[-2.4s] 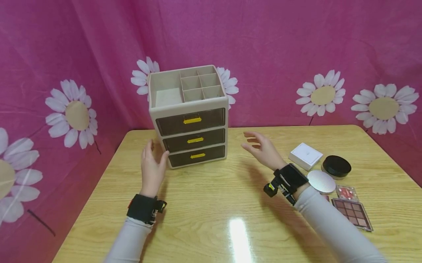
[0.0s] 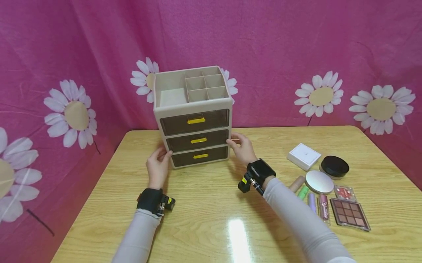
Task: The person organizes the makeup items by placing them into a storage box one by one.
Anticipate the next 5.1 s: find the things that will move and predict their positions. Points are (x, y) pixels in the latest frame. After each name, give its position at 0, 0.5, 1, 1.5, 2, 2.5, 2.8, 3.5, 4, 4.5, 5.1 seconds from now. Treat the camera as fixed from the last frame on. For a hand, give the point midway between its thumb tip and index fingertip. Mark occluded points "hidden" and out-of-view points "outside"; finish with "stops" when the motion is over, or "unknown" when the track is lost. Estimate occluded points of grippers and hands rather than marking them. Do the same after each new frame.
beige makeup storage box: (194, 117) (203, 116) (212, 115) (220, 115) (230, 114) (238, 113) (241, 112) stops
left hand: (174, 149) (181, 147) (189, 145) (196, 143) (203, 141) (209, 140) (212, 139) (213, 139) (207, 134) stops
right hand: (231, 137) (238, 138) (246, 138) (253, 138) (260, 139) (267, 138) (269, 137) stops

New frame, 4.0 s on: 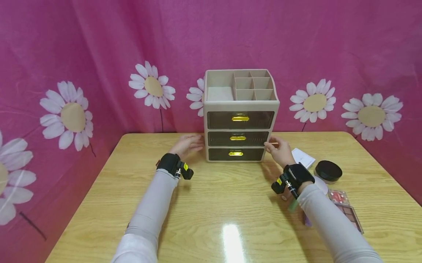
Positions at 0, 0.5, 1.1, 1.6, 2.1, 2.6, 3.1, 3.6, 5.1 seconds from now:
translucent drawer with gold handle: (241, 120) (241, 120) (241, 120) (241, 120) (241, 120) (241, 119) (241, 119) (241, 119) (246, 136)
right hand: (266, 140) (267, 140) (266, 140) (267, 140) (257, 128) (237, 122) (238, 119) (238, 119) (244, 142)

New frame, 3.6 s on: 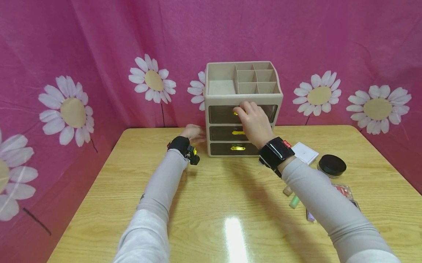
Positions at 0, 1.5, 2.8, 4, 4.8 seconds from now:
translucent drawer with gold handle: (243, 114) (248, 131) (248, 139) stops
small white box: (305, 153) (305, 153) (305, 153) (305, 153) (295, 154)
right hand: (240, 113) (246, 137) (246, 146) (293, 129) (293, 150)

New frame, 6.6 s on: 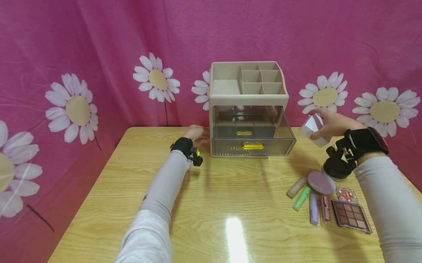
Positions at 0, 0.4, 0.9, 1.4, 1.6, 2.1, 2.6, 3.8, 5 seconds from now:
small white box: (315, 130) (316, 112) (284, 106) (248, 116) (243, 118) (238, 123) (233, 126) (229, 123) (229, 122)
right hand: (307, 126) (308, 110) (275, 105) (242, 117) (237, 119) (233, 124) (230, 128) (228, 127) (226, 123)

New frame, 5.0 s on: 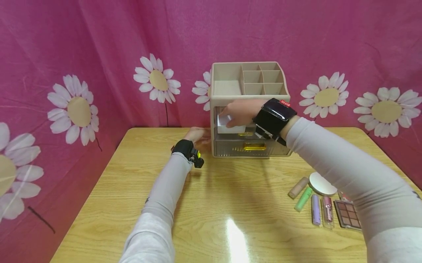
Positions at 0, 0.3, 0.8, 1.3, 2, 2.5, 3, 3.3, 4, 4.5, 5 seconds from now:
round black-lidded powder jar: (336, 170) (336, 170) (336, 170) (336, 170) (336, 170) (338, 169) (338, 170) (336, 168) (333, 128) (317, 106) (287, 105)
right hand: (227, 124) (226, 120) (263, 115) (309, 125) (330, 158) (328, 165) (329, 165) (328, 162) (324, 127) (308, 106) (278, 106)

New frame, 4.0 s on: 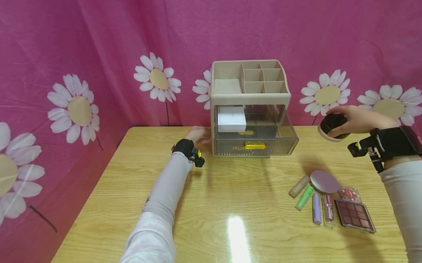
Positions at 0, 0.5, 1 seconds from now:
round black-lidded powder jar: (334, 126) (317, 104) (287, 104)
right hand: (325, 125) (309, 104) (279, 104)

